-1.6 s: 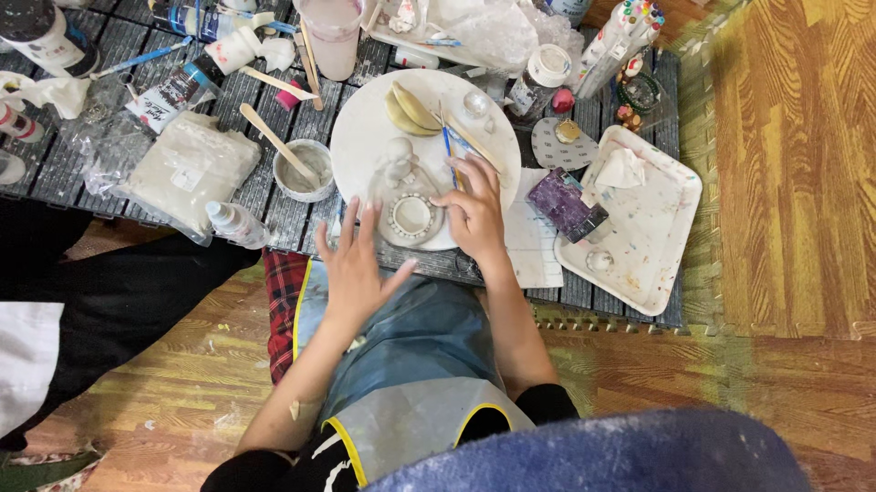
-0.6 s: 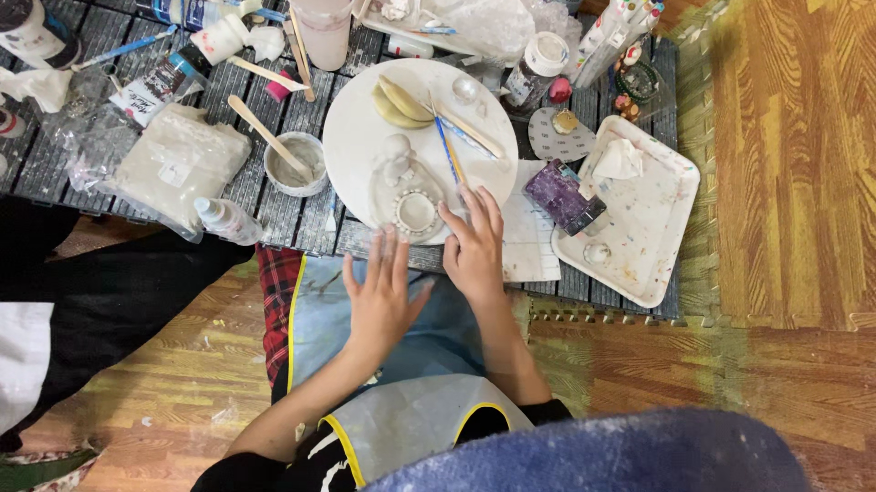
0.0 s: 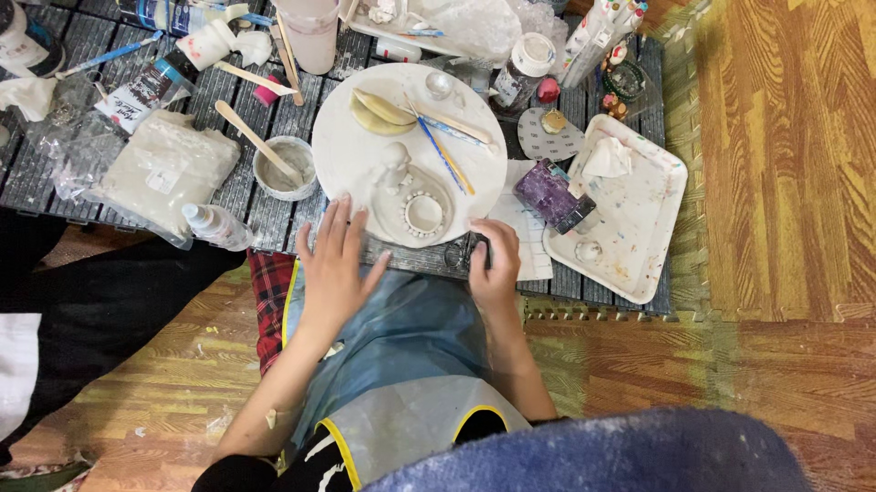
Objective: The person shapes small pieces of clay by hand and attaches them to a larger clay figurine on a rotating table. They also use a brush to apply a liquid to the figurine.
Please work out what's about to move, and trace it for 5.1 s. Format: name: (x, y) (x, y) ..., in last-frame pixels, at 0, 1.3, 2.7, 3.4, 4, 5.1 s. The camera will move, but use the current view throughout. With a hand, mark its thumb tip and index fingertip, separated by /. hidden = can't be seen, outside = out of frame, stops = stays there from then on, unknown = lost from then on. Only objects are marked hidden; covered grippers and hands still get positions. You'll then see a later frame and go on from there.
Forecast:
left hand: (389, 259)/(365, 218) (417, 278)/(420, 241) (426, 287)/(428, 261) (424, 287)/(425, 262) (417, 282)/(417, 261) (412, 280)/(385, 229)
right hand: (482, 246)/(476, 225) (493, 229)/(494, 209) (480, 246)/(477, 225) (487, 240)/(491, 216) (486, 244)/(490, 221) (462, 237)/(473, 213)

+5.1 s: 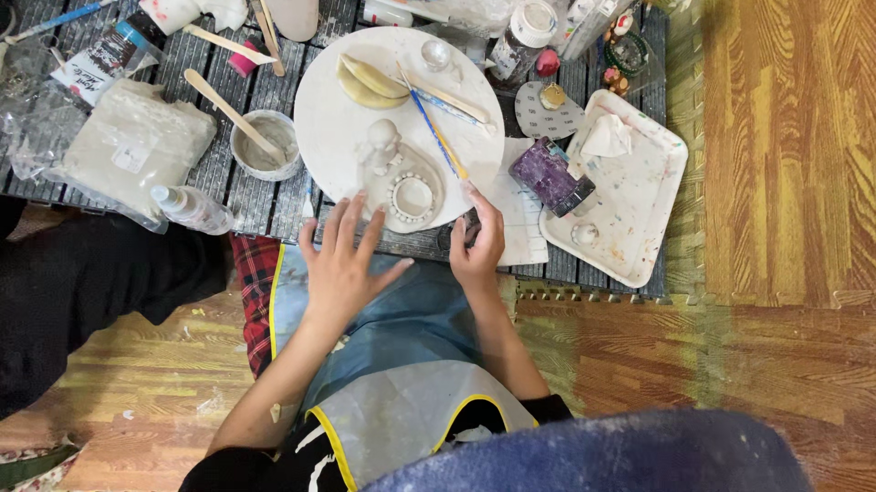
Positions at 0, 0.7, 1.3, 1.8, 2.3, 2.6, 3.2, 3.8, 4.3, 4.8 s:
left hand: (408, 262)/(380, 209) (422, 260)/(385, 219) (443, 281)/(419, 239) (363, 248)/(355, 247) (378, 239)/(346, 194) (408, 259)/(350, 203) (402, 260)/(350, 210) (356, 256)/(311, 217) (356, 256)/(315, 217) (346, 250)/(305, 212)
right hand: (460, 218)/(472, 192) (440, 228)/(489, 193) (445, 231)/(484, 201) (441, 230)/(449, 201) (435, 232)/(437, 202) (423, 223)/(434, 182) (431, 225)/(426, 191) (406, 229)/(414, 216) (382, 232)/(388, 218) (392, 231)/(398, 225)

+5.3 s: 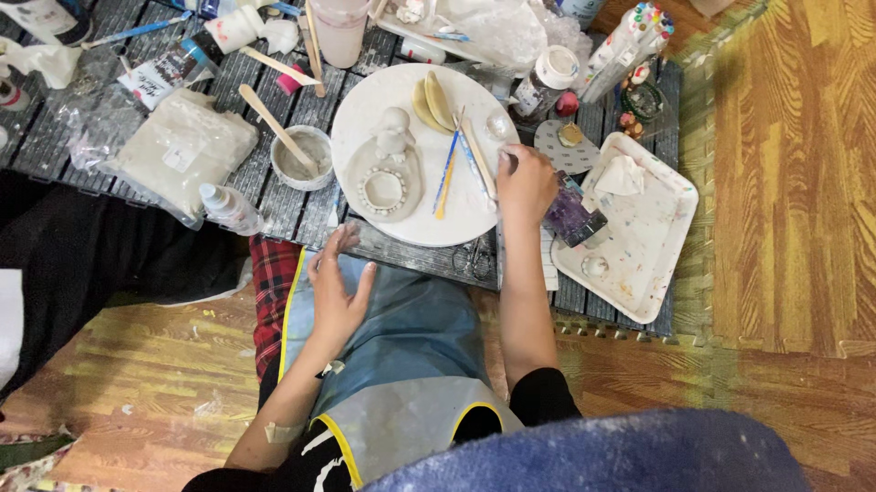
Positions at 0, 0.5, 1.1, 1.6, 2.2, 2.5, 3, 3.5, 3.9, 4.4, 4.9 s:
left hand: (372, 267)/(340, 228) (337, 257)/(305, 219) (398, 283)/(360, 230) (396, 290)/(385, 256) (377, 280)/(373, 274) (379, 282)/(372, 274) (384, 281)/(380, 271) (379, 283)/(376, 275) (382, 274)/(381, 267) (383, 276)/(380, 269) (387, 277)/(390, 255)
right hand: (503, 157)/(506, 152) (498, 153)/(503, 148) (493, 174)/(495, 159) (445, 248)/(444, 245) (384, 279)/(384, 257) (386, 279)/(384, 259) (397, 264)/(393, 254) (392, 265)/(381, 254) (392, 257)/(379, 245) (391, 259)/(378, 249) (396, 251)/(385, 243)

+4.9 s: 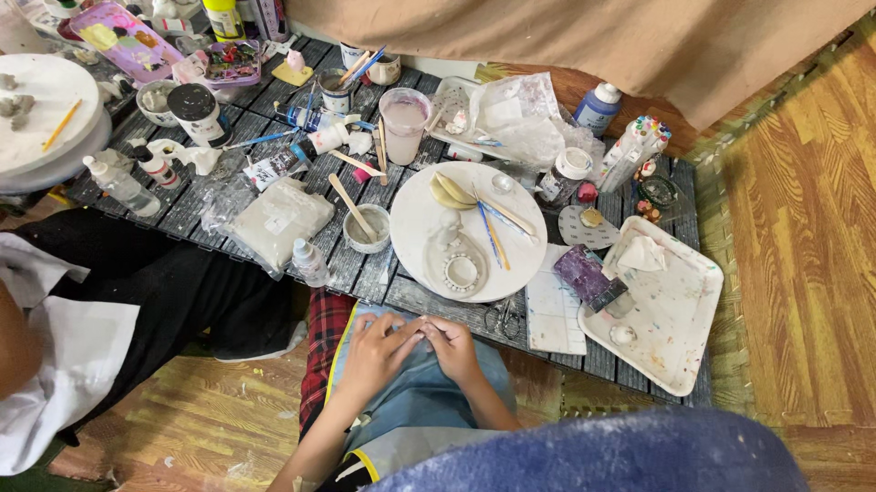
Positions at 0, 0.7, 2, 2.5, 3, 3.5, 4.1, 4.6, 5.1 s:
left hand: (417, 340)/(422, 319) (418, 340)/(422, 325) (414, 346)/(423, 329) (417, 343)/(419, 329) (413, 340)/(413, 328) (415, 315)/(404, 271) (428, 325)/(431, 288) (408, 291)/(398, 261) (416, 298)/(408, 268)
right hand: (426, 327)/(417, 320) (424, 333)/(412, 335) (421, 341)/(419, 336) (421, 343)/(414, 334) (417, 341)/(418, 318) (433, 340)/(432, 333) (441, 326)/(435, 319) (414, 260)/(412, 252) (419, 260)/(418, 250)

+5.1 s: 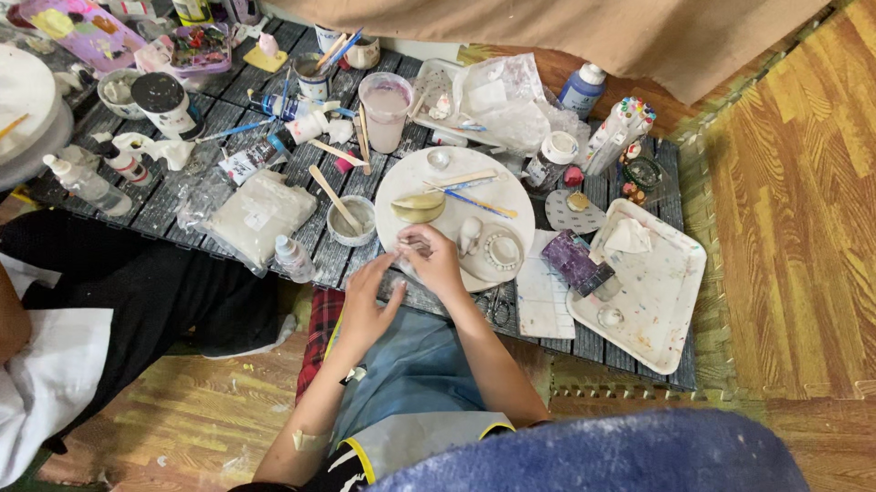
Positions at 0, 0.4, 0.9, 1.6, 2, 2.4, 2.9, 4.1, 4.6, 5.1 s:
left hand: (403, 289)/(392, 258) (404, 296)/(396, 261) (389, 279)/(383, 256) (378, 289)/(373, 267) (373, 294)/(375, 282) (389, 300)/(380, 282) (391, 302)/(377, 288) (385, 303)/(375, 286) stops
right hand: (404, 248)/(403, 238) (399, 252)/(405, 248) (374, 249)/(372, 241) (346, 261)/(341, 254) (395, 288)/(388, 273) (397, 305)/(394, 283) (403, 297)/(398, 286) (402, 301)/(400, 286) (401, 301)/(399, 290) (396, 310)/(397, 298)

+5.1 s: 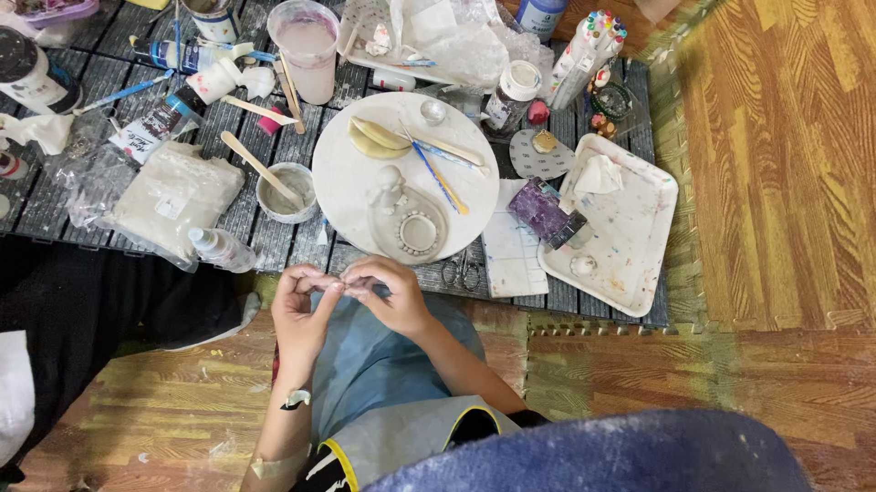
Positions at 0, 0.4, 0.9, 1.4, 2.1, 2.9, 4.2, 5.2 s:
left hand: (338, 286)/(321, 272) (340, 286)/(335, 279) (344, 287)/(341, 276) (344, 289)/(323, 266) (343, 284)/(327, 269) (346, 286)/(335, 275) (343, 285)/(334, 276) (342, 283)/(329, 284)
right hand: (351, 289)/(350, 277) (349, 293)/(353, 280) (359, 284)/(359, 275) (369, 275)/(363, 266) (398, 250)/(395, 243) (417, 252)/(407, 240) (349, 293)/(342, 263) (351, 283)/(340, 267)

